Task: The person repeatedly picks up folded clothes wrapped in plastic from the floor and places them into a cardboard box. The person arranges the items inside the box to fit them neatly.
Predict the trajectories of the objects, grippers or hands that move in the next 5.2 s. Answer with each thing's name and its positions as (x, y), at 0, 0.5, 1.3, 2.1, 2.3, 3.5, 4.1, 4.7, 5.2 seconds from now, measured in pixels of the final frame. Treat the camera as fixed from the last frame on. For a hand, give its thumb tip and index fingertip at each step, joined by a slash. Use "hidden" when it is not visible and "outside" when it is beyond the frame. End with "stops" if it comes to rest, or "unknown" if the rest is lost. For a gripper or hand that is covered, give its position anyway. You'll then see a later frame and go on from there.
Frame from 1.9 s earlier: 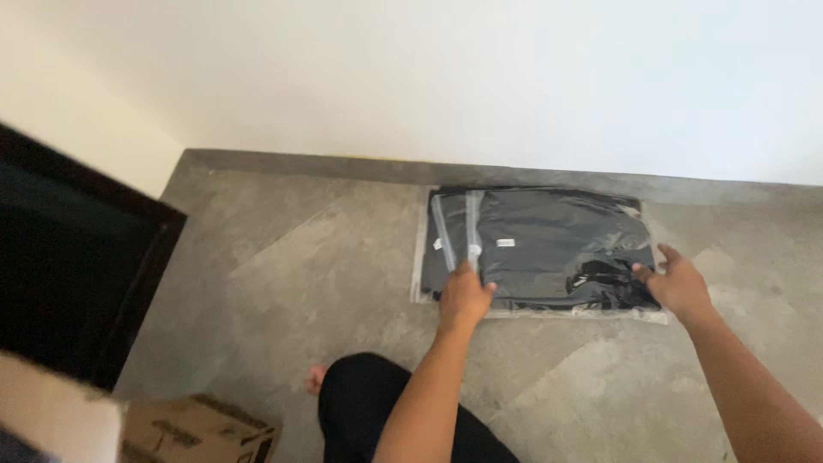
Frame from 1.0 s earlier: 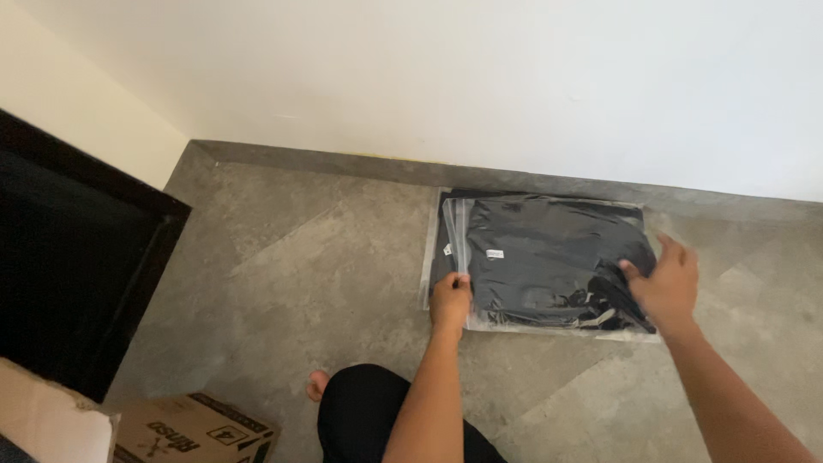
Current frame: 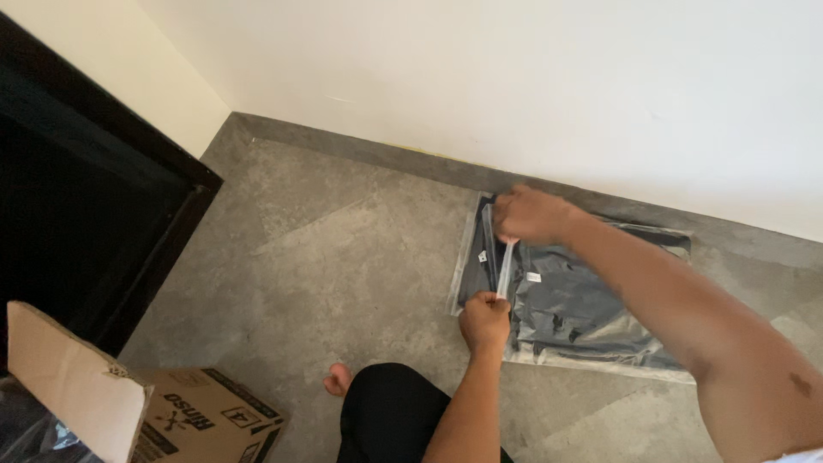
black folded garment in clear zip bag: (594, 298) (595, 298) (599, 291) (630, 341) (623, 330) outside outside outside outside
left hand: (503, 303)/(500, 304) (500, 308)/(499, 309) (513, 296)/(516, 304) (526, 304)/(525, 294) (519, 295)/(519, 279) outside outside outside outside
right hand: (510, 235)/(513, 237) (517, 215)/(521, 215) (652, 259)/(693, 243) (729, 343)/(726, 328) (715, 332)/(708, 319) outside (4, 436)/outside outside outside

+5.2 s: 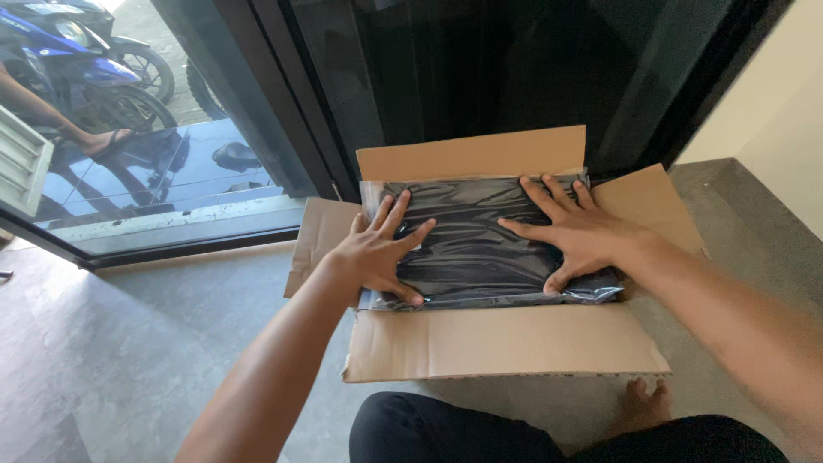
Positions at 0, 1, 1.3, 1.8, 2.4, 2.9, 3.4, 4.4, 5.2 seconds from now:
black folded garment in clear zip bag: (484, 243) (482, 247) (489, 246) (493, 239) (563, 250) hidden hidden hidden hidden
left hand: (425, 311)/(434, 222) (435, 264)/(442, 234) (437, 289)/(448, 276) (494, 259)/(493, 252) outside outside outside outside outside
right hand: (543, 301)/(504, 222) (525, 284)/(494, 253) (535, 292)/(508, 271) (557, 285)/(541, 252) outside outside outside outside outside

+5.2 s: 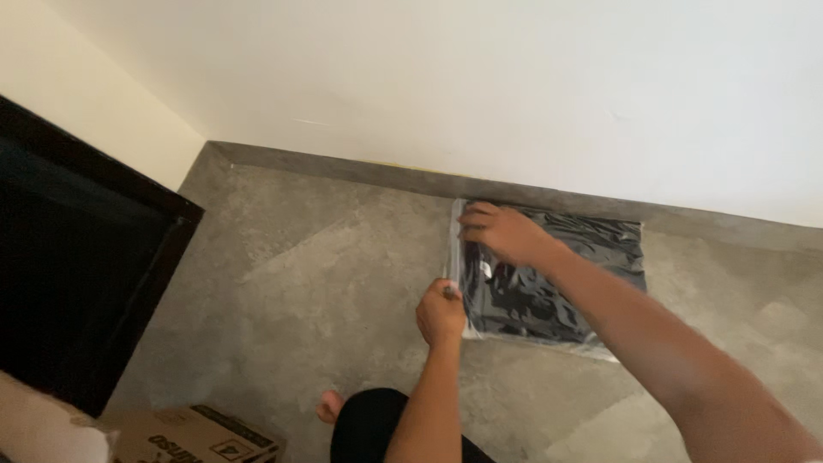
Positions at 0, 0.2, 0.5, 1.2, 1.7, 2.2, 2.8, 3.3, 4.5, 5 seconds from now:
black folded garment in clear zip bag: (548, 278) (541, 278) (537, 280) (538, 283) (536, 283) (537, 284) (550, 282) (559, 298) outside outside
left hand: (453, 295)/(457, 290) (452, 300)/(453, 291) (453, 304)/(453, 295) (450, 303)/(450, 297) (452, 305)/(452, 298) (452, 303)/(452, 297) (477, 284)/(472, 297) (470, 290)/(468, 271) outside outside
right hand: (483, 240)/(463, 236) (468, 217)/(448, 215) (462, 215)/(461, 214) (454, 217)/(461, 216) (464, 215)/(464, 212) (468, 200)/(463, 202) (611, 260)/(662, 243) (637, 280)/(626, 281) outside outside

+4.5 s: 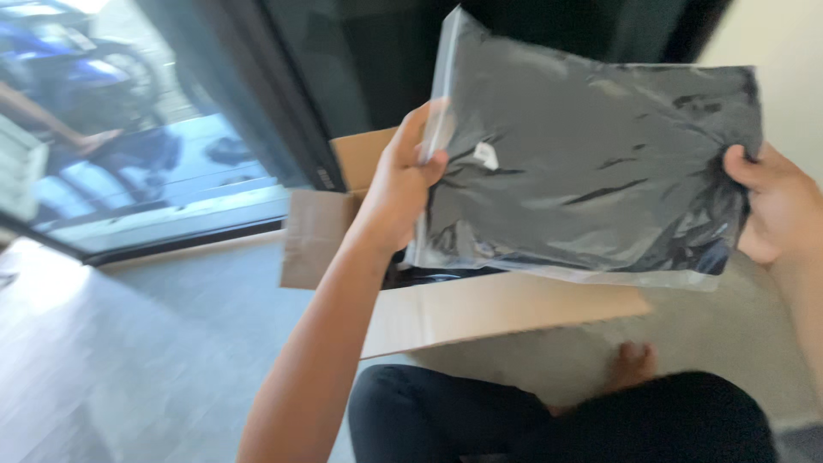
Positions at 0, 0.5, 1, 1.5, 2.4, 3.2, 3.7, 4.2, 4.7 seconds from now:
black folded garment in clear zip bag: (585, 165) (472, 211) (475, 233) (474, 238) (472, 251) (471, 241) (467, 238) (457, 228) (457, 228)
left hand: (445, 151)/(449, 105) (359, 234)/(354, 189) (427, 275)/(433, 255) (427, 292)/(422, 289) (426, 306)/(448, 244) (454, 281)/(458, 259) (459, 265)/(457, 253) (695, 264)/(699, 237) outside
right hand: (727, 150)/(702, 130) (543, 180)/(538, 180) (542, 232)/(532, 212) (543, 291)/(536, 286) (552, 286)/(488, 238) (519, 282)/(486, 262) (529, 276)/(514, 267) (740, 259)/(720, 234) outside

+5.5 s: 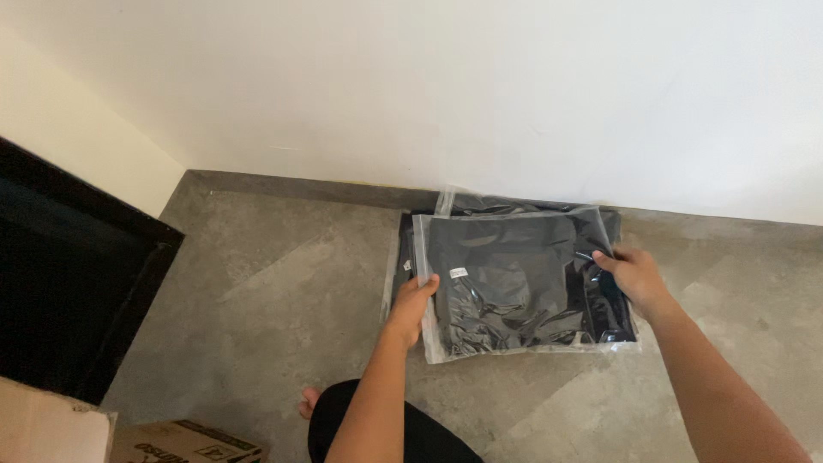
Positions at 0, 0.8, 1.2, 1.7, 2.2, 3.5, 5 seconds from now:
black folded garment in clear zip bag: (521, 283) (517, 294) (510, 295) (441, 290) (176, 420) outside outside
left hand: (435, 275)/(428, 277) (429, 289)/(429, 281) (415, 291)/(421, 277) (326, 305)/(337, 289) outside outside outside
right hand: (585, 251)/(600, 253) (586, 274)/(582, 273) (582, 271)/(575, 264) (530, 234)/(524, 215) (341, 255)/(329, 234) outside outside

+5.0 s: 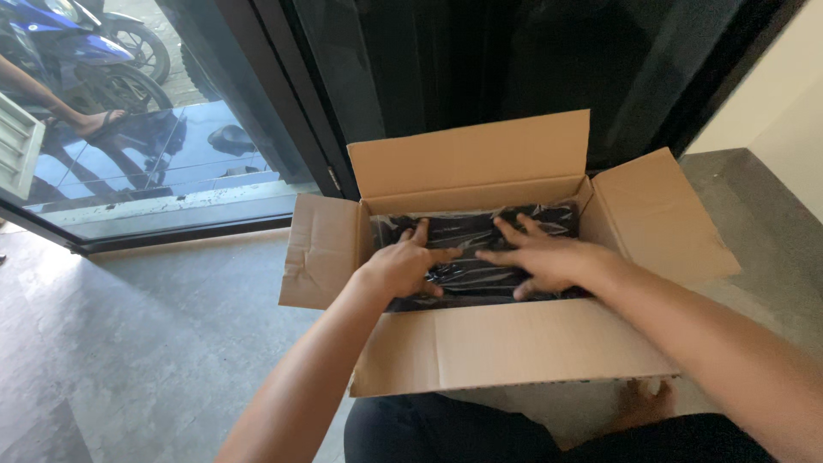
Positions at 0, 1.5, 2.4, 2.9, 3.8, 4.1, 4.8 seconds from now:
left hand: (444, 297)/(458, 253) (447, 249)/(441, 239) (455, 286)/(454, 250) (447, 285)/(450, 258) (789, 351)/(812, 334) outside outside
right hand: (518, 299)/(485, 256) (496, 249)/(495, 235) (526, 307)/(498, 260) (526, 282)/(511, 268) outside outside outside

